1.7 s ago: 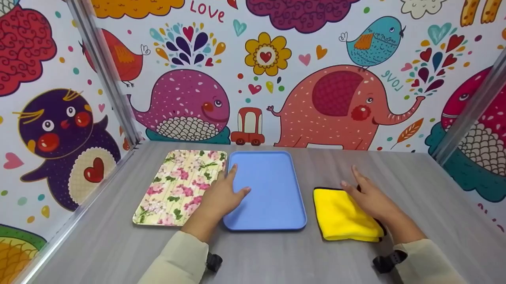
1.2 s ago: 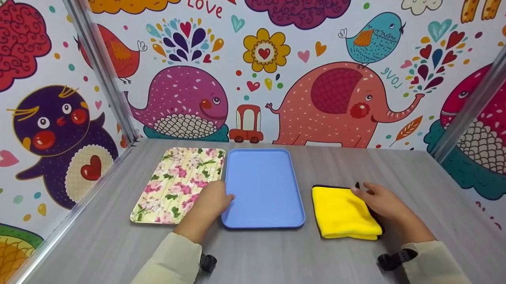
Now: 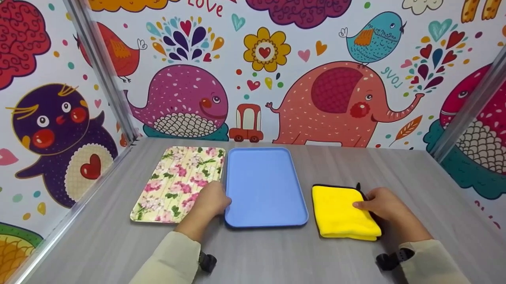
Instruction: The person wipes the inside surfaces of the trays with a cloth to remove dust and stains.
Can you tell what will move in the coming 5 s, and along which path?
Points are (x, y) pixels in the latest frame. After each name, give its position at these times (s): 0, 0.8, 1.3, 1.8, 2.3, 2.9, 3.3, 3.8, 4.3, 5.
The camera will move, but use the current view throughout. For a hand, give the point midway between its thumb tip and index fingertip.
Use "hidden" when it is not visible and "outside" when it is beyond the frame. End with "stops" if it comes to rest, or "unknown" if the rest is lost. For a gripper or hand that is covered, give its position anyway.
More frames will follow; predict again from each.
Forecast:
blue plastic tray: (265, 186) (267, 184) (270, 183) (273, 183) (277, 184) (284, 187) (286, 186) (289, 188) (294, 185) (296, 188)
yellow cloth with black trim: (345, 212) (344, 212) (344, 208) (348, 203) (352, 190) (355, 175) (349, 164) (325, 163) (306, 164) (293, 163)
left hand: (224, 204) (228, 202) (236, 200) (241, 198) (247, 195) (252, 196) (254, 196) (257, 197) (262, 197) (266, 201)
right hand: (360, 206) (358, 207) (358, 199) (353, 190) (362, 178) (370, 164) (357, 154) (325, 156) (301, 158) (288, 160)

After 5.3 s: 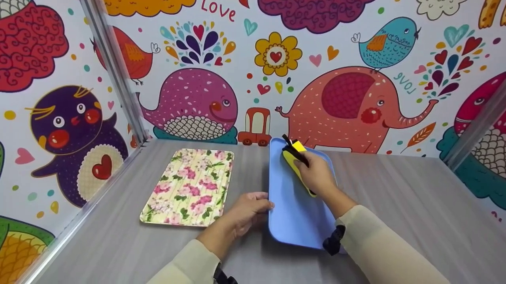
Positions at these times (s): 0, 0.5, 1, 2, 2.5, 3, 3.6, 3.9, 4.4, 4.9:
blue plastic tray: (307, 194) (308, 195) (310, 196) (311, 198) (312, 198) (311, 199) stops
yellow cloth with black trim: (300, 166) (295, 162) (295, 156) (303, 156) (314, 156) (323, 158) (329, 158) (333, 159) (330, 160) (329, 162)
right hand: (294, 163) (289, 160) (283, 158) (292, 172) (304, 172) (312, 174) (319, 174) (323, 175) stops

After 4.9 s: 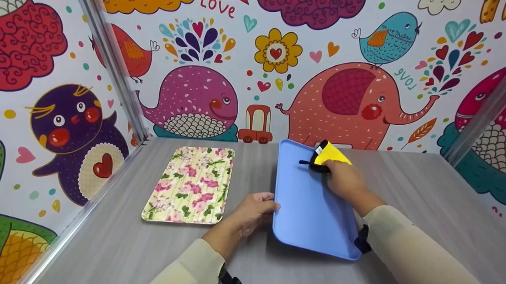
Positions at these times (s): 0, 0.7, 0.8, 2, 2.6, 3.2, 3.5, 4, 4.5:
yellow cloth with black trim: (330, 159) (326, 158) (324, 158) (308, 153) (303, 154) (302, 157) (303, 159) (308, 161) (315, 162)
right hand: (324, 175) (317, 172) (315, 171) (298, 169) (293, 170) (294, 176) (296, 178) (302, 179) (309, 180)

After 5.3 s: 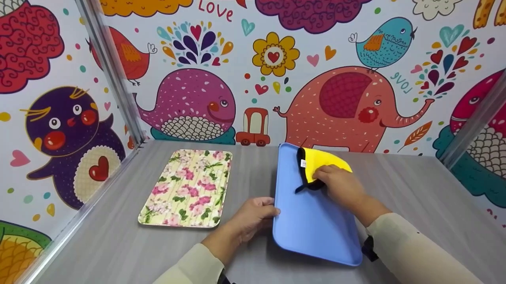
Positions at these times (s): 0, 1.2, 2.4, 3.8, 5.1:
blue plastic tray: (315, 204) (315, 203) (311, 196) (301, 184) (303, 185)
yellow cloth with black trim: (323, 167) (333, 168) (325, 165) (305, 155) (294, 158)
left hand: (283, 212) (283, 212) (280, 207) (276, 202) (277, 203)
right hand: (317, 184) (327, 186) (320, 183) (300, 172) (286, 176)

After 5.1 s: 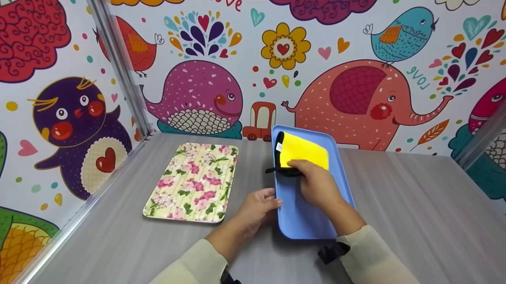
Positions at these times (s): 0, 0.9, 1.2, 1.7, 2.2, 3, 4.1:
yellow cloth with black trim: (301, 155) (301, 160) (306, 160) (314, 160) (320, 160) (325, 159) (327, 158)
right hand: (293, 173) (296, 177) (300, 177) (307, 176) (313, 175) (318, 174) (323, 176)

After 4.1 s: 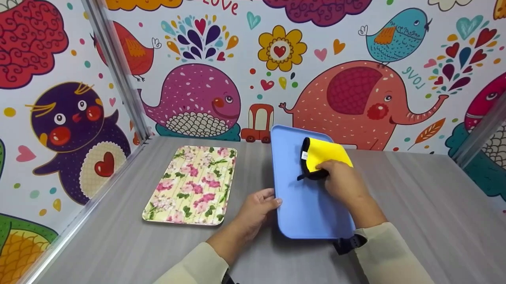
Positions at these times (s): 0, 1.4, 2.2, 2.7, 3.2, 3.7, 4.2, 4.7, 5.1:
yellow cloth with black trim: (325, 159) (306, 156) (298, 160) (296, 164) (298, 166) (305, 166) (313, 164) stops
right hand: (322, 177) (300, 176) (291, 180) (291, 183) (297, 186) (305, 184) (312, 181) stops

